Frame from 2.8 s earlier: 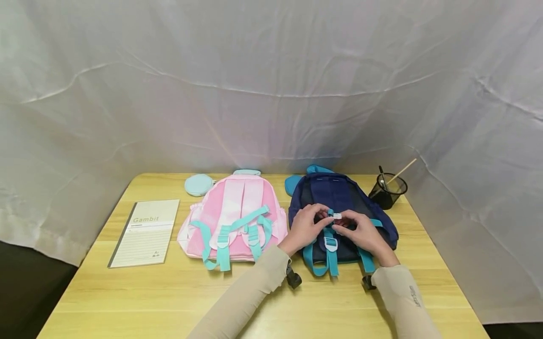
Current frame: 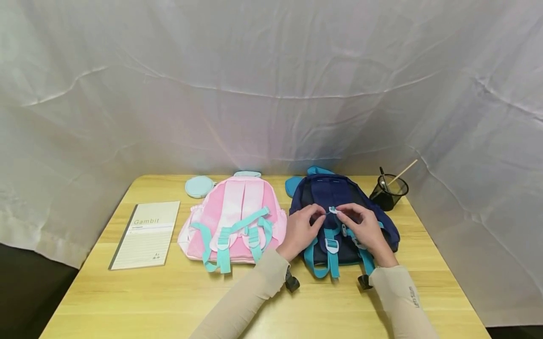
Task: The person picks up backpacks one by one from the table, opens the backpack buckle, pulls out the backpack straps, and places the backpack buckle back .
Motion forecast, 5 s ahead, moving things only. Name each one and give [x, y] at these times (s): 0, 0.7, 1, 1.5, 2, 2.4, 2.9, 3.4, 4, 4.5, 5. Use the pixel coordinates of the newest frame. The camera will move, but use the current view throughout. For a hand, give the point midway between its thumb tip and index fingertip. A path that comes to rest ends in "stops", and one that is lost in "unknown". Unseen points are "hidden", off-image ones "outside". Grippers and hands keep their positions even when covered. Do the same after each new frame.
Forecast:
right hand: [339, 211] [337, 214] [337, 213] [337, 215] [336, 215] [335, 215] [331, 222] stops

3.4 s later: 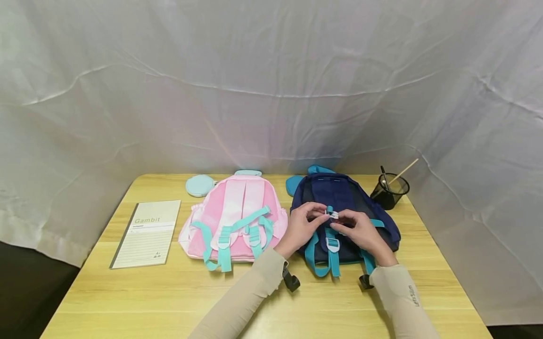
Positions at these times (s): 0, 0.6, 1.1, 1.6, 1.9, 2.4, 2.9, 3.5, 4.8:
teal chest strap with white buckle: [333, 214] [331, 212] [331, 212] [331, 213] [330, 213] [329, 213] [322, 216] [310, 221] [309, 222]
left hand: [330, 212] [328, 208] [328, 209] [328, 210] [327, 210] [326, 210] [317, 210] [300, 214] [294, 216]

